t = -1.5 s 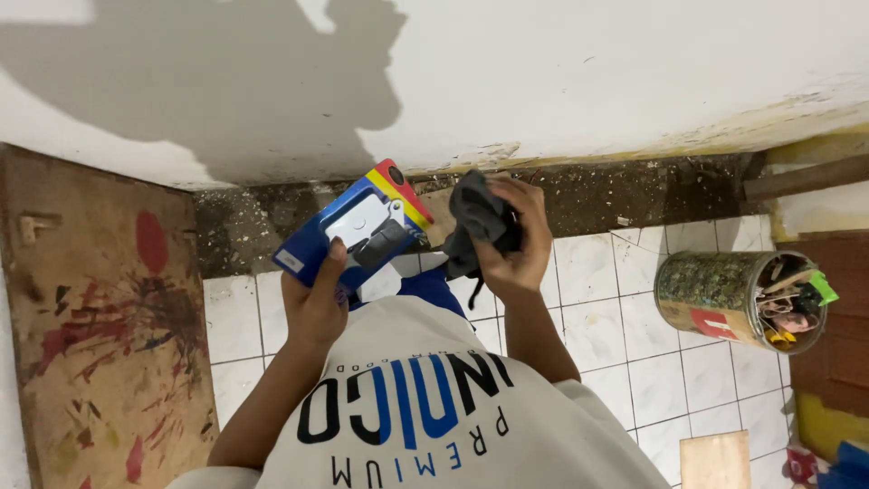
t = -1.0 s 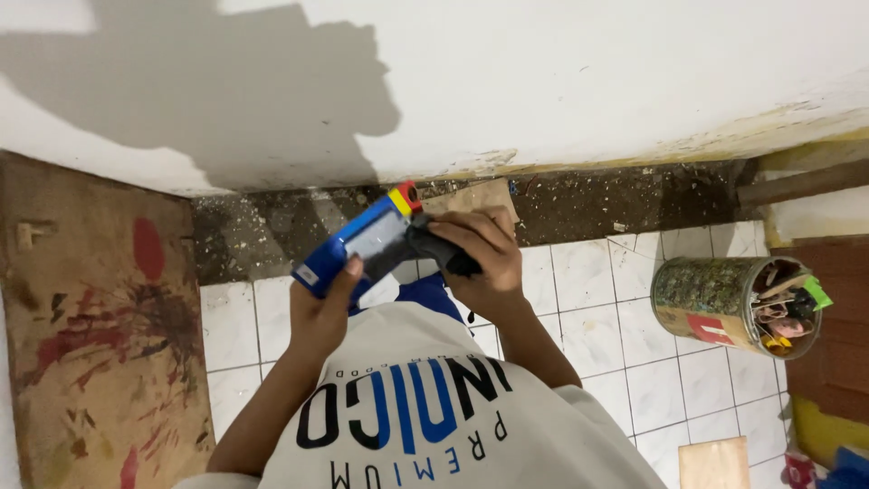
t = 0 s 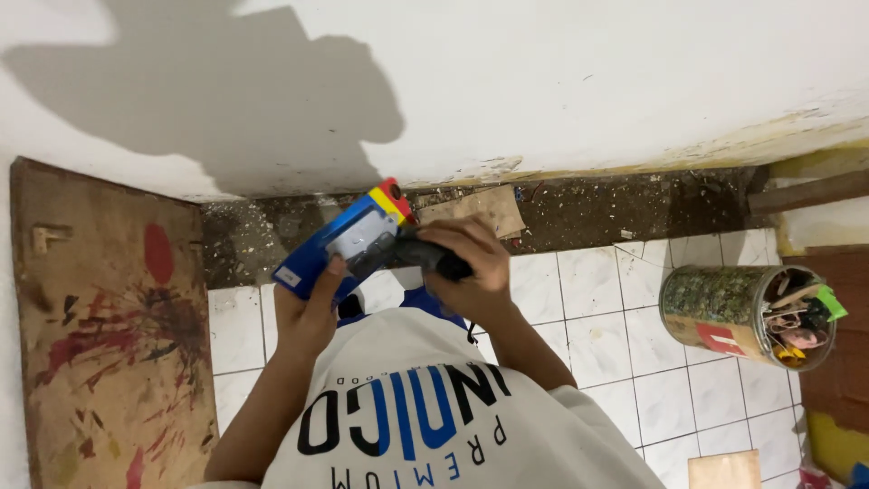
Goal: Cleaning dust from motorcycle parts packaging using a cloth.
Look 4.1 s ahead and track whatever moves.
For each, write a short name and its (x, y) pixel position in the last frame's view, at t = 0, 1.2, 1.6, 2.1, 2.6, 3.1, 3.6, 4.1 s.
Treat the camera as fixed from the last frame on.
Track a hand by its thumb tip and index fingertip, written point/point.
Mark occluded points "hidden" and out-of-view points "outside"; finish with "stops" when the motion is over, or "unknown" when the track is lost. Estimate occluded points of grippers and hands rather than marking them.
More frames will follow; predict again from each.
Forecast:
blue brake pad package: (348, 244) (360, 254) (379, 283) (376, 271) (385, 257) (394, 244) (385, 229) (388, 236)
dark grey cloth: (424, 254) (451, 251) (440, 250) (442, 246) (441, 240) (466, 223) (444, 235) (448, 228)
left hand: (336, 261)/(343, 277) (350, 267)/(354, 283) (380, 294)/(386, 287) (366, 282)/(368, 300) (382, 267)/(387, 260) (391, 263)/(394, 251) (386, 250)/(394, 235) (395, 252)/(402, 238)
right hand: (425, 257)/(420, 233) (439, 248)/(439, 228) (433, 243)/(432, 229) (434, 241)/(433, 225) (433, 229)/(433, 213) (459, 205)/(458, 187) (441, 222)/(444, 200) (440, 216)/(452, 193)

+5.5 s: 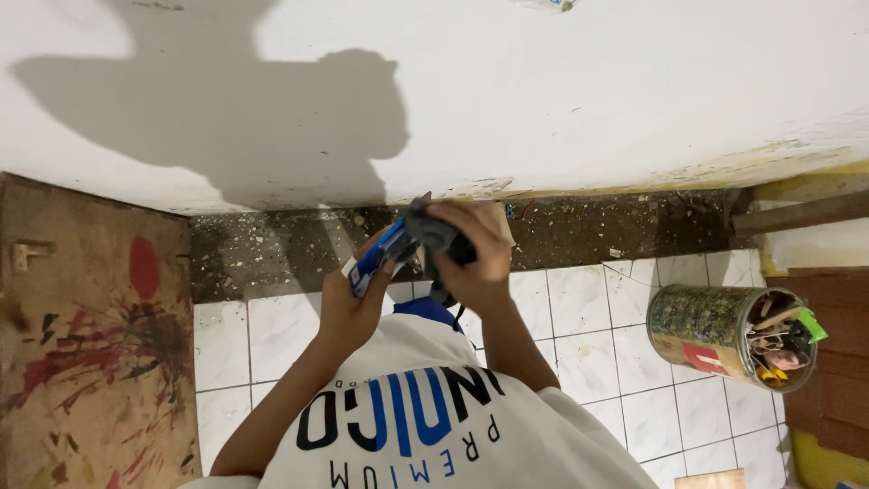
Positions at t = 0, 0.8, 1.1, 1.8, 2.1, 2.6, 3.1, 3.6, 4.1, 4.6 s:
blue brake pad package: (384, 250) (396, 257) (404, 256) (404, 266) (391, 252) (383, 248) (382, 237) (378, 240) (349, 251) (331, 258)
dark grey cloth: (437, 242) (457, 243) (446, 266) (460, 307) (471, 291) (480, 283) (482, 268) (486, 259) (462, 255) (434, 263)
left hand: (388, 265)/(389, 235) (396, 272)/(399, 244) (396, 275)/(402, 247) (405, 278)/(413, 249) (378, 268)/(380, 252) (341, 244)/(372, 236) (371, 266)/(371, 245) (350, 237)/(343, 236) (296, 222)/(357, 210) (266, 246)/(347, 219)
right hand: (429, 233)/(429, 211) (449, 233)/(453, 207) (436, 257)/(438, 227) (440, 271)/(439, 258) (490, 236)/(474, 229) (504, 266)/(489, 240) (495, 249)/(484, 243) (499, 241)/(489, 236) (483, 223)/(452, 210) (444, 268)/(455, 226)

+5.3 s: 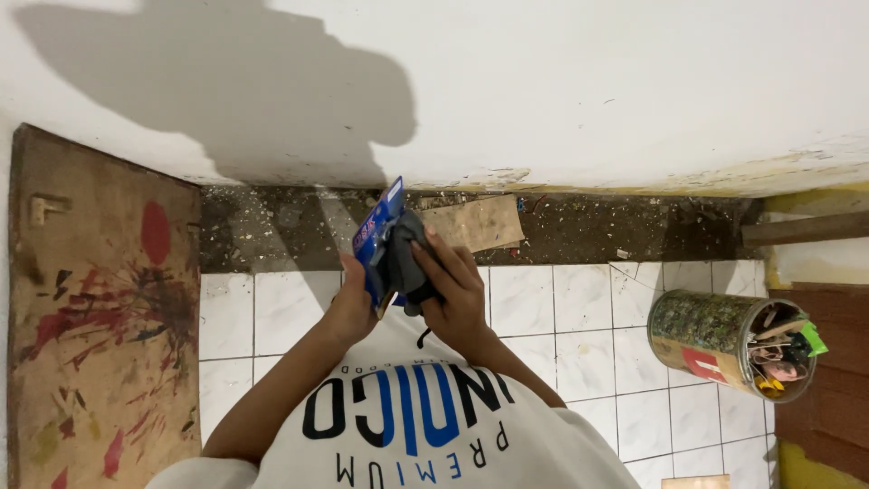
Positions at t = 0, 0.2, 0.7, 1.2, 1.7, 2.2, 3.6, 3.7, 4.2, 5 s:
blue brake pad package: (379, 244) (361, 243) (368, 244) (356, 237) (365, 247) (393, 251) (370, 241) (366, 232) (374, 243) (428, 234)
dark grey cloth: (406, 261) (394, 270) (406, 270) (405, 274) (424, 293) (429, 290) (434, 296) (431, 286) (409, 289) (494, 273)
left hand: (346, 233)/(392, 247) (290, 244)/(387, 201) (299, 248)/(386, 213) (282, 250)/(376, 196) (296, 269)/(380, 212) (354, 266)/(412, 215) (308, 267)/(390, 201) (316, 257)/(365, 222) (326, 234)/(382, 206) (381, 217)/(445, 203)
right hand: (423, 274)/(412, 246) (417, 292)/(399, 267) (425, 281)/(411, 261) (419, 287)/(408, 269) (440, 305)/(417, 271) (446, 301)/(424, 270) (447, 294)/(438, 256) (444, 284)/(435, 252) (421, 319)/(407, 281) (498, 285)/(507, 251)

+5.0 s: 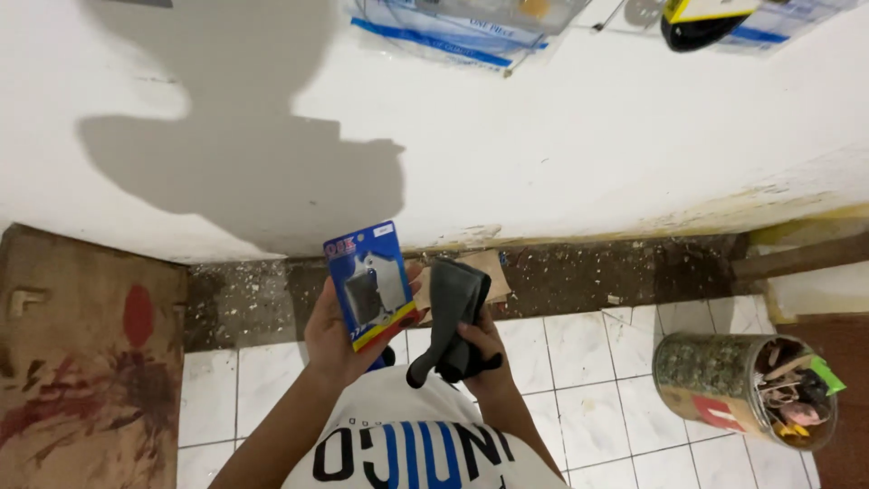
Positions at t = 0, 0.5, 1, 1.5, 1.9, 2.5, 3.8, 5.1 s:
blue brake pad package: (371, 285) (389, 289) (386, 272) (383, 284) (366, 280) (372, 277) (358, 284) (365, 289)
dark grey cloth: (455, 318) (419, 292) (385, 322) (377, 347) (374, 349) (383, 338) (424, 314) (398, 297)
left hand: (323, 273)/(386, 255) (386, 341)/(395, 315) (351, 297)/(392, 290) (348, 286)/(392, 274) (305, 274)/(380, 256) (325, 269)/(391, 265) (301, 278)/(367, 263) (309, 283)/(379, 273)
right hand: (459, 330)/(466, 296) (425, 307)/(429, 278) (387, 341)/(392, 309) (379, 358)/(380, 337) (385, 353)/(378, 343) (396, 346)/(382, 332) (427, 314)/(426, 291) (403, 305)/(403, 284)

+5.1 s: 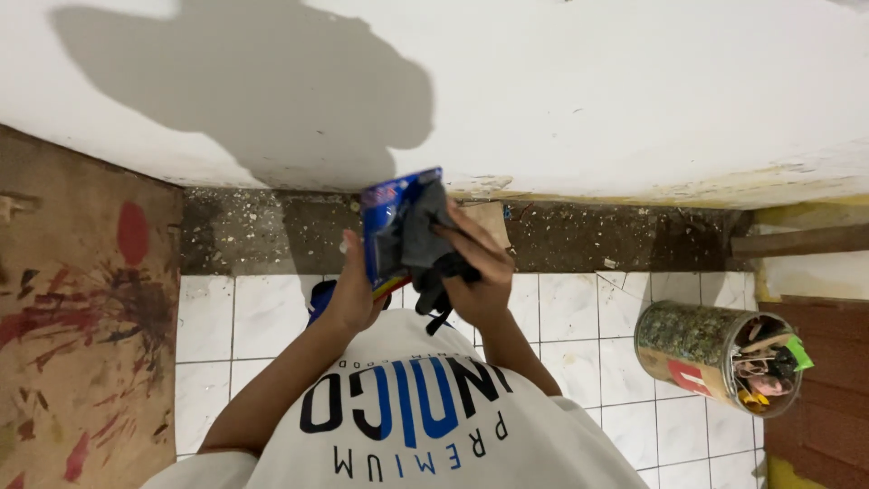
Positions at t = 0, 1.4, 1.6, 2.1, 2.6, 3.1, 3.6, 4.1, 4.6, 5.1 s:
blue brake pad package: (396, 232) (373, 219) (394, 229) (401, 223) (394, 223) (386, 217) (360, 213) (346, 202) (363, 217) (368, 220)
dark grey cloth: (430, 244) (409, 279) (413, 260) (409, 273) (400, 290) (396, 303) (412, 313) (437, 273) (455, 265) (459, 258)
left hand: (340, 219)/(411, 217) (319, 213)/(379, 201) (349, 234)/(394, 231) (361, 223)/(417, 221) (344, 213)/(413, 215) (337, 205)/(405, 206) (300, 205)/(380, 182) (288, 205)/(362, 169) (382, 258)/(330, 207) (307, 215)/(368, 199)
right hand: (434, 253)/(437, 231) (420, 292)/(413, 271) (426, 270)/(419, 250) (410, 279)/(412, 263) (406, 302)/(398, 280) (399, 312)/(392, 291) (419, 308)/(402, 294) (451, 277)/(437, 254) (461, 270)/(451, 245) (462, 263)/(454, 237)

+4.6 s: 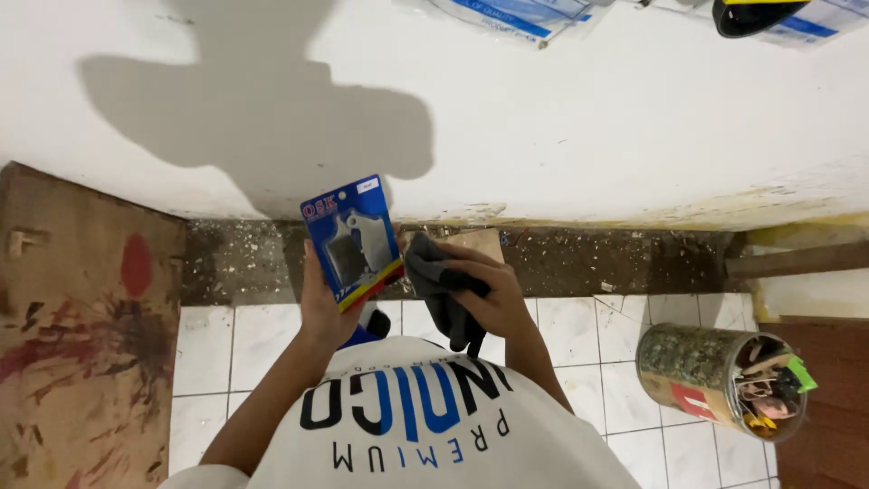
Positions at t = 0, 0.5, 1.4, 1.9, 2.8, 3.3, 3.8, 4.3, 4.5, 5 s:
dark grey cloth: (441, 287) (445, 280) (437, 282) (434, 287) (408, 286) (405, 299) stops
left hand: (372, 282)/(321, 234) (301, 243)/(358, 226) (297, 238)/(364, 222) (306, 236)/(366, 228) (323, 244)/(376, 239) (320, 243)/(369, 233) stops
right hand: (447, 291)/(437, 267) (448, 284)/(439, 260) (439, 286)/(435, 260) (442, 295)/(435, 268) (417, 302)/(408, 270) (418, 309)/(403, 288) stops

